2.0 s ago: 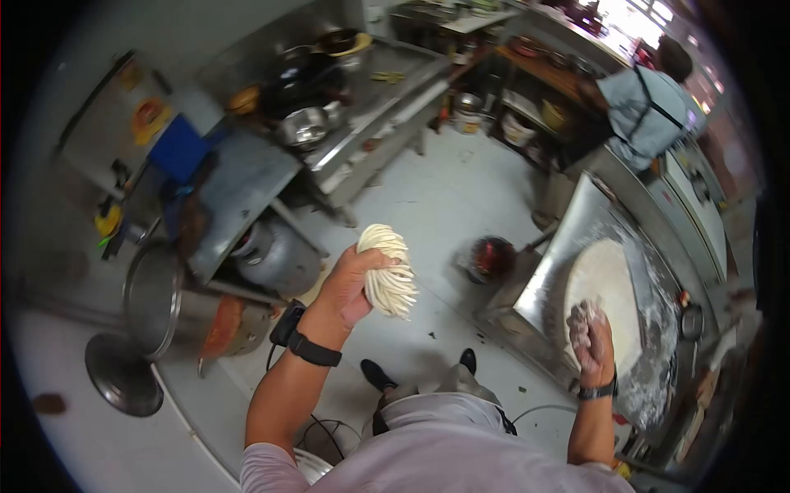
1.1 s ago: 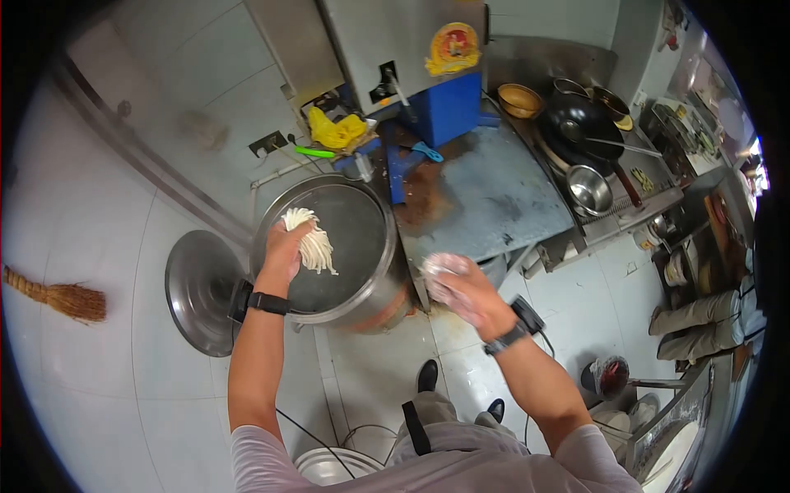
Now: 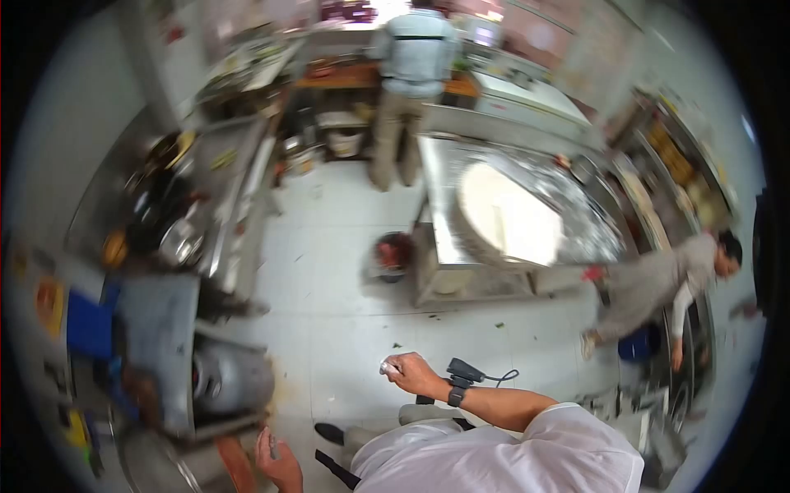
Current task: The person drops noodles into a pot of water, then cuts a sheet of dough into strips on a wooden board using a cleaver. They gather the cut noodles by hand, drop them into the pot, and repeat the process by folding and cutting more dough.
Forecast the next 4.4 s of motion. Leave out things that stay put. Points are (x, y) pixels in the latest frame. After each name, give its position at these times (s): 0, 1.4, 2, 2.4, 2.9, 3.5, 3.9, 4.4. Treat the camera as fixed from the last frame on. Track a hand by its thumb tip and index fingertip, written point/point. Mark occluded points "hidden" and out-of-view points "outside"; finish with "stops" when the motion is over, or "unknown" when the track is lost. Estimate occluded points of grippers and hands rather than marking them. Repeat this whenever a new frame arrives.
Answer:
steel cleaver: (518, 175) (516, 170) (551, 176) (550, 183) (550, 178) (533, 179) (544, 174) (552, 170)
left hand: (284, 442)/(273, 429) (524, 230)/(516, 218) (524, 219)/(518, 210) stops
right hand: (390, 371)/(386, 370) (537, 201)/(534, 200) (577, 217)/(567, 203) (577, 219)/(564, 210) (575, 212)/(567, 209) (556, 207)/(552, 206) (569, 209)/(562, 201) (577, 212)/(570, 206)

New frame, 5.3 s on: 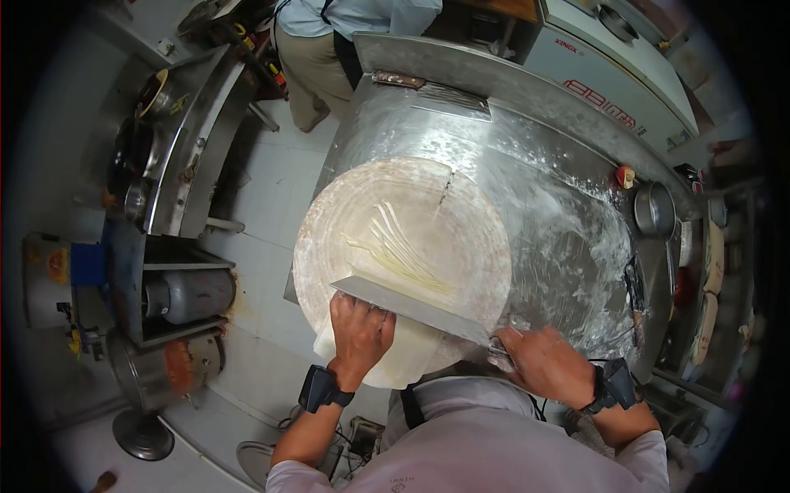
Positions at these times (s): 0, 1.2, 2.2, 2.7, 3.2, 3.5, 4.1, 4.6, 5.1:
folded dough sheet: (394, 340) (382, 336) (380, 338) (381, 339) (380, 337) (378, 339) (375, 339) stops
steel cleaver: (413, 309) (383, 274) (401, 290) (403, 308) (400, 297) (402, 307) (397, 303) (371, 269) (369, 294)
left hand: (387, 314)/(386, 303) (384, 309)/(383, 302) (378, 309)/(377, 302) (377, 312)/(374, 303) (374, 310)/(372, 303) (373, 312)/(371, 304) (369, 311)/(368, 303) stops
right hand: (507, 365)/(505, 340) (464, 319)/(463, 296) (484, 343)/(484, 319) (495, 360)/(494, 337) (485, 344)/(484, 321) (491, 359)/(490, 335) (490, 352)/(488, 329) (455, 328)/(458, 304) (452, 340)/(446, 316)

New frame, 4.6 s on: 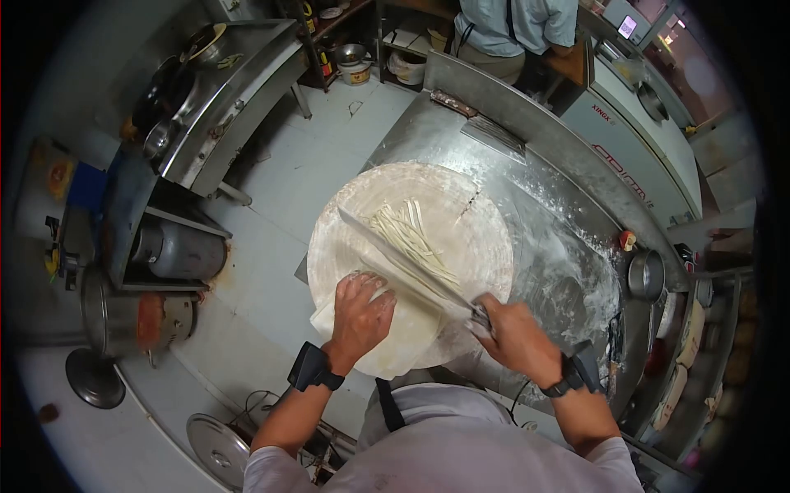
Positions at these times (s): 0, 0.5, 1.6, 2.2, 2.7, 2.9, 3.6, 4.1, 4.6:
steel cleaver: (407, 261) (395, 285) (406, 282) (386, 284) (404, 303) (388, 292) (393, 295) (405, 299) (395, 265)
left hand: (389, 301)/(390, 295) (387, 304)/(388, 298) (378, 304)/(380, 299) (377, 307)/(381, 299) (375, 304)/(378, 298) stops
right hand: (473, 331)/(479, 309) (464, 343)/(463, 320) (477, 346)/(483, 323) (459, 344)/(461, 321) (480, 362)/(479, 339) (458, 346)/(457, 323) (458, 353)/(460, 333) (474, 359)/(476, 336) (462, 336)/(469, 314)

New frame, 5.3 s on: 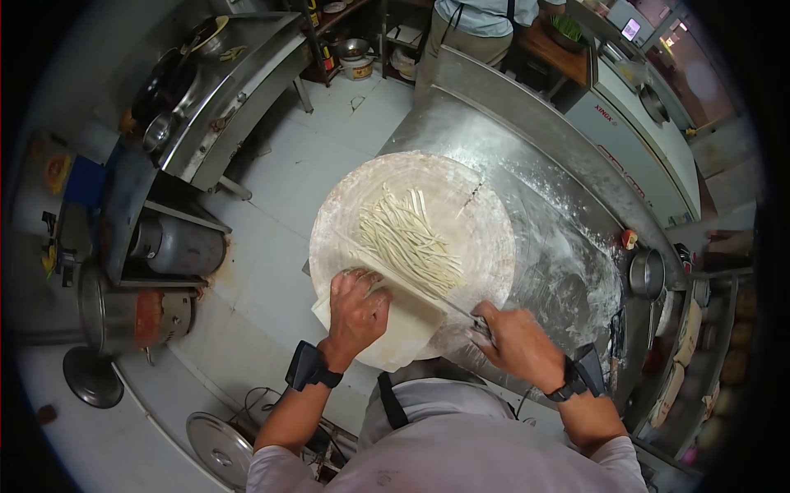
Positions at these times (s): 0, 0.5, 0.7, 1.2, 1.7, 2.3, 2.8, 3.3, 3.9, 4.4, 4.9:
folded dough sheet: (386, 324) (384, 324) (383, 324) (382, 323) (381, 326) (377, 327) (377, 325) (377, 324) (371, 321) (368, 322) (365, 323)
steel cleaver: (407, 277) (388, 260) (417, 288) (380, 247) (386, 283) (396, 293) (402, 291) (397, 270) (389, 258) (365, 265) (384, 292)
left hand: (383, 298)/(387, 293) (382, 298)/(387, 294) (380, 297)/(384, 292) (380, 297)/(383, 292) (378, 299)/(381, 293) (374, 299)/(377, 293) (372, 299)/(376, 294) (373, 298)/(375, 294) (366, 296)/(369, 292) stops
right hand: (476, 339)/(482, 315) (453, 320)/(459, 301) (480, 341)/(486, 319) (447, 313)/(455, 292) (455, 340)/(465, 325) (468, 353)/(470, 332) (473, 352)/(477, 330) (463, 328)/(471, 311) (450, 323)/(459, 304) (425, 317)/(437, 297) (454, 352)/(464, 334)

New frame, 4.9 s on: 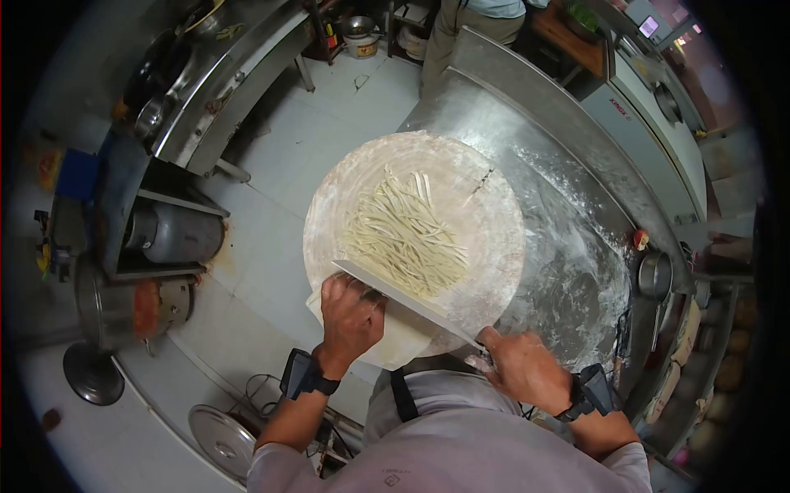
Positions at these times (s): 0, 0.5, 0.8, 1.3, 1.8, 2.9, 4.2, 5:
bunch of raw noodles: (402, 238) (402, 238) (402, 238) (402, 238) (425, 227) (214, 215) (71, 314) hidden
folded dough sheet: (379, 325) (379, 324) (380, 325) (376, 316) (368, 310) stops
steel cleaver: (406, 302) (407, 293) (385, 286) (446, 195) (525, 195) (449, 178) stops
left hand: (376, 300)/(380, 295) (375, 301)/(378, 297) (374, 302)/(379, 297) (368, 284)/(374, 274) (386, 241)/(431, 200) (211, 200)/(230, 180) (71, 315)/(67, 314) (115, 346)/(114, 340)
right hand: (476, 364)/(487, 344) (479, 354)/(489, 333) (452, 344)/(462, 324) (512, 297)/(517, 276) (537, 287)/(547, 269) (405, 256)/(402, 239) (77, 300)/(73, 297) (132, 321)/(130, 310)

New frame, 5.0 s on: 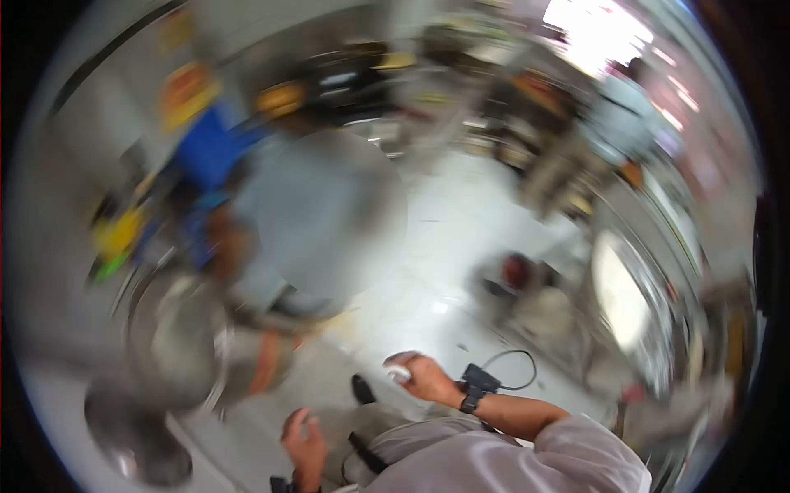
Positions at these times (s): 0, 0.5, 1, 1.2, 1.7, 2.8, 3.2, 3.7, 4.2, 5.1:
folded dough sheet: (619, 323) (619, 323) (602, 327) (596, 331) (581, 333) (570, 330) (570, 330) (578, 331) (581, 341) (586, 368)
steel cleaver: (628, 263) (628, 263) (628, 263) (628, 263) (628, 263) (626, 266) (632, 270) (632, 271) (655, 290) (656, 302)
left hand: (312, 420)/(305, 411) (569, 331)/(569, 312) (600, 318)/(585, 309) (600, 319)/(587, 309) (603, 319)/(596, 305) (604, 288)/(592, 275) (614, 296)/(601, 284) (638, 334)/(638, 312) (638, 321)/(639, 305) (636, 318)/(635, 311)
right hand: (394, 379)/(387, 363) (614, 372)/(619, 364) (628, 324)/(632, 316) (624, 323)/(628, 315) (626, 324)/(626, 318) (643, 303)/(646, 295) (648, 306)/(650, 300) (652, 298)/(649, 297) (670, 319)/(671, 307) (669, 325)/(666, 317)

